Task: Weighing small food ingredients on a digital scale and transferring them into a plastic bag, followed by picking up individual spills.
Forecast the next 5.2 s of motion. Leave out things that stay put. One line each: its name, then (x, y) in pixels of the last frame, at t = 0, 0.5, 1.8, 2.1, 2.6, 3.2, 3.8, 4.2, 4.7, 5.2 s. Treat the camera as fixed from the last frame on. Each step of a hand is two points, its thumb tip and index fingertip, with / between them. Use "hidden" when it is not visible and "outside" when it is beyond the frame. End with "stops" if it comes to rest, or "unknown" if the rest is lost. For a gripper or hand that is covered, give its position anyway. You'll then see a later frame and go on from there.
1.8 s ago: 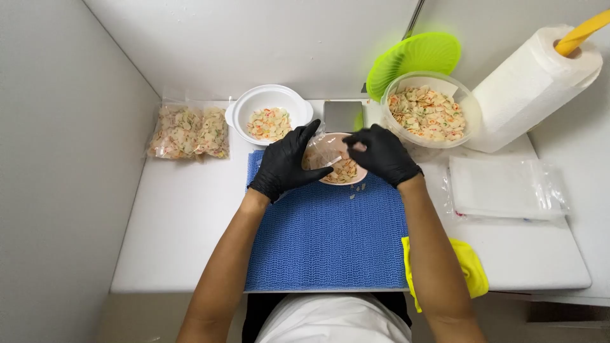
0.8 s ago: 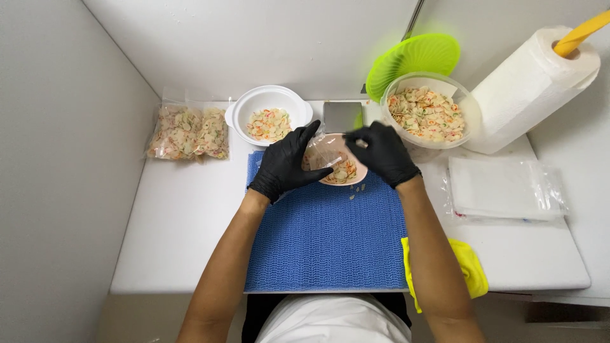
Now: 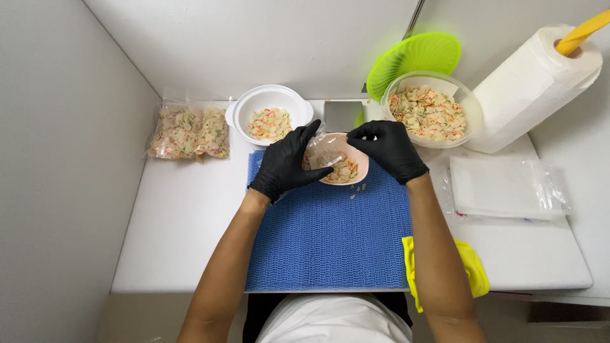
right hand: (347, 143)/(350, 137) (328, 132)/(329, 124) (345, 167)/(348, 156) (342, 161)/(343, 158) (342, 147)/(342, 141) (342, 145)/(344, 135) (327, 170)/(337, 161) (343, 165)/(342, 162) (333, 143)/(333, 130) (336, 164)/(338, 161)

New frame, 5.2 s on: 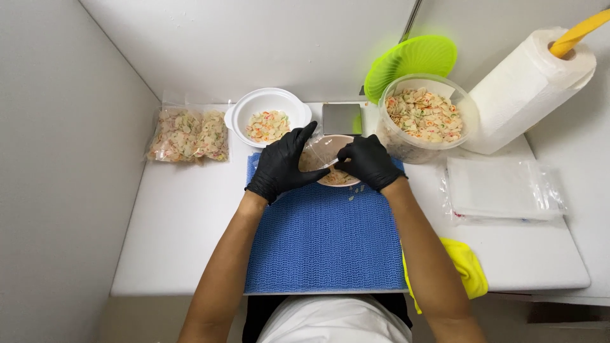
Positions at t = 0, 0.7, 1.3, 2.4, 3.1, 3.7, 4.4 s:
right hand: (334, 166)/(337, 163) (342, 160)/(345, 150) (340, 137)/(348, 135) (345, 148)/(347, 142) (338, 131)/(342, 125) (328, 171)/(339, 166) (340, 174)/(344, 158)

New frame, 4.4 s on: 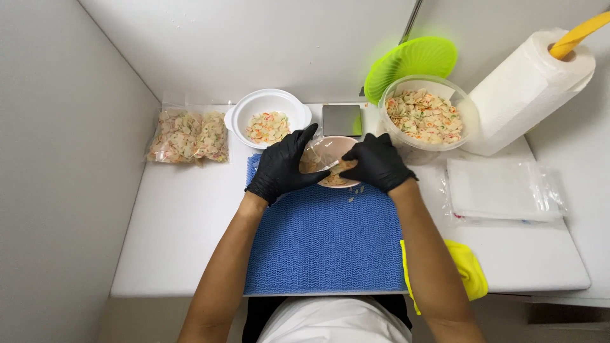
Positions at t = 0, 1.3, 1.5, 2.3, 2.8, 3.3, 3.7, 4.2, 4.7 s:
right hand: (339, 175)/(344, 159) (339, 169)/(342, 165) (342, 135)/(347, 132) (339, 160)/(337, 152) (338, 156)/(337, 151) (337, 159)/(340, 156) (341, 149)/(347, 145) (328, 144)/(331, 138) (336, 165)/(338, 162)

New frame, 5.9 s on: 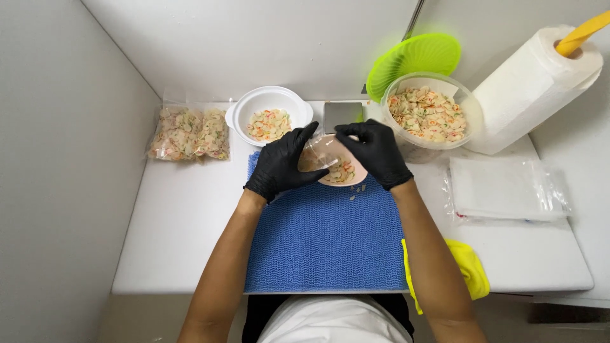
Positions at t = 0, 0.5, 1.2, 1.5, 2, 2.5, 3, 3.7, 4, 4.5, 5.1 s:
right hand: (337, 136)/(337, 129) (337, 161)/(339, 162) (332, 175)/(339, 165) (337, 164)/(339, 161) (342, 137)/(346, 132) (331, 168)/(335, 164) (341, 139)/(342, 133) (342, 159)/(343, 154) (338, 142)/(339, 133) (335, 167)/(335, 165) (344, 151)/(347, 147)

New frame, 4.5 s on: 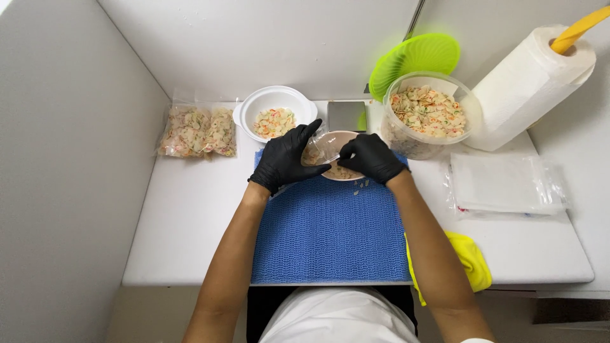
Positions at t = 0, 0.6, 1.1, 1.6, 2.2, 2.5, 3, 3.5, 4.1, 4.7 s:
clear plastic zip bag: (317, 149) (316, 149) (301, 148) (291, 143) (312, 150) stops
left hand: (326, 168)/(321, 120) (325, 166)/(318, 119) (319, 165)/(312, 115) (310, 152)/(294, 103) (324, 166)/(318, 120) stops
right hand: (340, 162)/(339, 160) (348, 145)/(351, 141) (343, 160)/(345, 157) (347, 144)/(351, 142) (346, 147)/(350, 142) (333, 167)/(339, 162) (332, 137)/(337, 131) (329, 172)/(336, 166) (341, 162)/(347, 153) (348, 144)/(352, 142)

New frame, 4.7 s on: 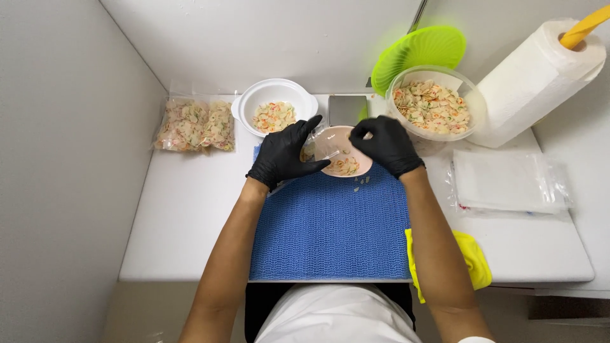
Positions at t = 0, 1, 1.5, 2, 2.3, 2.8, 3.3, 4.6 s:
right hand: (349, 140)/(353, 137) (345, 141)/(349, 139) (344, 167)/(346, 159) (336, 130)/(340, 123) (335, 149)/(339, 142) (333, 164)/(341, 161) (345, 125)/(347, 122) (340, 154)/(339, 145)

